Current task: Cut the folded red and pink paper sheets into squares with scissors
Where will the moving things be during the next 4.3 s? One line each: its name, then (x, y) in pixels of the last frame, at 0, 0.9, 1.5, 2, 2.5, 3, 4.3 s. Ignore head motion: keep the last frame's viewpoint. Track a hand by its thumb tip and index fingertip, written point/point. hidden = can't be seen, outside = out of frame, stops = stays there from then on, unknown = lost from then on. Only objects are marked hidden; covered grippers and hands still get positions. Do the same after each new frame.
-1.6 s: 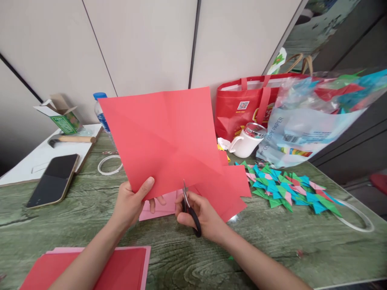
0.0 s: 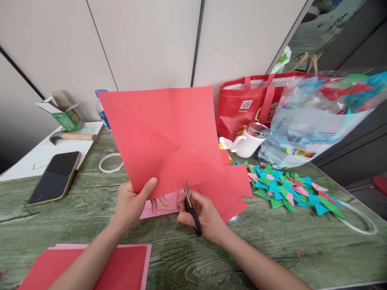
creased red paper sheet: (164, 141) (164, 140) (173, 143) (172, 144) (171, 144) (178, 149) (185, 154)
left hand: (157, 181)/(160, 197) (158, 183)/(160, 199) (160, 185)/(159, 209) (160, 185)/(159, 210) (161, 185)/(160, 211) (165, 188)/(159, 219) (169, 192)/(159, 225)

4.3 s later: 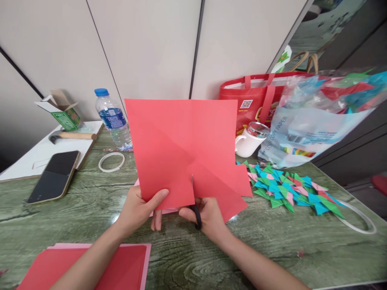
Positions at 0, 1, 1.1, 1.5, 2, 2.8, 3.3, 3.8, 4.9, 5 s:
black-handled scissors: (196, 208) (197, 208) (197, 206) (191, 205) (190, 208) (191, 214) (192, 212) stops
creased red paper sheet: (184, 153) (183, 151) (184, 151) (165, 164) (152, 168) (168, 169) (169, 171) (170, 173) stops
left hand: (168, 192)/(159, 224) (169, 192)/(160, 224) (169, 193)/(167, 210) (153, 178)/(155, 172) (150, 174)/(149, 170) (155, 181)/(155, 178) (158, 184)/(157, 181) (160, 185)/(157, 180) stops
right hand: (178, 212)/(182, 209) (179, 209)/(186, 215) (179, 209)/(185, 215) (176, 213)/(182, 215) (181, 221)/(184, 212) (177, 240)/(169, 196) (175, 232)/(175, 193) (179, 230)/(180, 205) (176, 222)/(182, 205) (176, 221)/(181, 201)

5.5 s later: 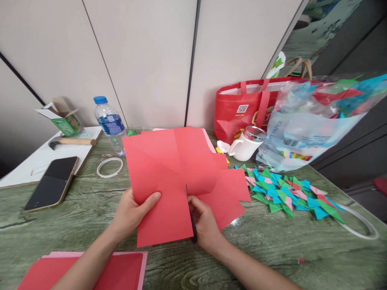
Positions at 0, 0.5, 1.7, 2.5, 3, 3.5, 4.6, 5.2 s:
creased red paper sheet: (171, 182) (170, 182) (173, 184) (173, 185) (174, 187) (173, 187) (175, 195) (174, 195)
left hand: (159, 193)/(156, 190) (159, 192)/(156, 191) (162, 193)/(159, 191) (163, 194)/(160, 190) (162, 196)/(161, 191) (163, 196)/(161, 190) (162, 193)/(161, 198) (161, 193)/(162, 199)
right hand: (171, 228)/(179, 210) (171, 227)/(179, 213) (173, 223)/(181, 211) (174, 221)/(181, 208) (174, 219)/(182, 208) (175, 219)/(182, 209) (175, 217)/(179, 201) (176, 215)/(179, 204)

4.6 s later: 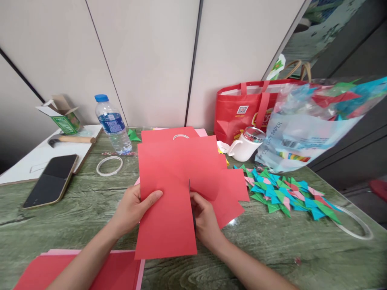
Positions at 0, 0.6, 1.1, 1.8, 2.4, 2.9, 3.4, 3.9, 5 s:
creased red paper sheet: (175, 193) (174, 193) (174, 194) (176, 197) (176, 198) (178, 204) (174, 209) (173, 212) (173, 214)
left hand: (162, 191)/(161, 197) (161, 192)/(162, 197) (161, 193)/(162, 197) (163, 196)/(164, 197) (163, 197)/(164, 197) (165, 200)/(165, 200) (163, 195)/(165, 199) (163, 198)/(165, 202) (163, 200)/(167, 203)
right hand: (174, 216)/(178, 199) (175, 213)/(178, 203) (176, 214)/(179, 203) (177, 211)/(182, 200) (178, 211)/(181, 202) (182, 208)/(184, 194) (177, 213)/(179, 201) stops

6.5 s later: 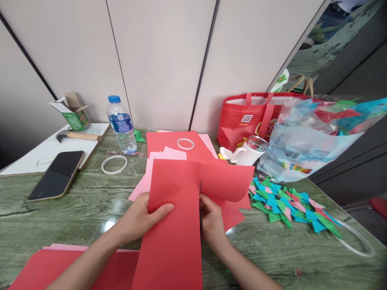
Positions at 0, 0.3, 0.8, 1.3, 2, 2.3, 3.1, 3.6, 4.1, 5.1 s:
black-handled scissors: (201, 209) (201, 210) (201, 212) (204, 210) (204, 210) (204, 210) (206, 208) (206, 208) (207, 207) (209, 207)
creased red paper sheet: (178, 217) (178, 218) (178, 218) (180, 220) (180, 220) (180, 220) (181, 223) stops
left hand: (172, 204)/(175, 207) (172, 204)/(174, 209) (172, 205)/(174, 209) (174, 208)/(178, 209) (174, 208)/(179, 209) (174, 209)/(179, 210) (175, 212)/(178, 215) (176, 213)/(179, 214) (177, 216)/(179, 215) (178, 217)/(181, 216)
right hand: (181, 213)/(186, 201) (182, 213)/(187, 201) (184, 210)/(187, 203) (186, 209)/(190, 198) (185, 209)/(190, 201) (187, 207)/(190, 202) (190, 205)/(192, 196) (190, 203)/(191, 197) (192, 203)/(193, 195) (193, 202)/(195, 195)

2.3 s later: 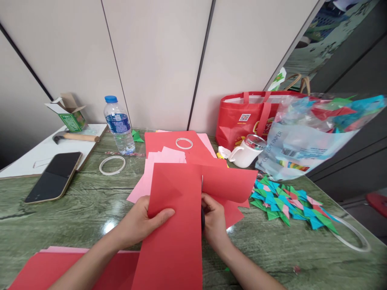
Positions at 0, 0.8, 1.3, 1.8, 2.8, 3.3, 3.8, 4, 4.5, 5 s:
black-handled scissors: (203, 209) (204, 208) (204, 208) (205, 207) (208, 207) (207, 206) (195, 226) (223, 198) (241, 174) (231, 177)
creased red paper sheet: (178, 220) (179, 223) (179, 223) (179, 225) (179, 225) (176, 226) (155, 194) (197, 159) (222, 164) (213, 167)
left hand: (173, 209)/(177, 210) (174, 212)/(177, 215) (174, 213)/(177, 214) (175, 216)/(178, 216) (176, 217)/(180, 216) (175, 215)/(178, 216) (152, 184)/(154, 185) (155, 182)/(158, 172) (172, 206)/(172, 181) (179, 213)/(183, 191)
right hand: (185, 207)/(188, 202) (188, 205)/(190, 196) (189, 203)/(190, 197) (190, 203)/(191, 195) (192, 202)/(193, 194) (190, 202)/(193, 198) (184, 220)/(187, 207) (210, 192)/(212, 183) (230, 172)/(232, 166) (222, 176)/(223, 170)

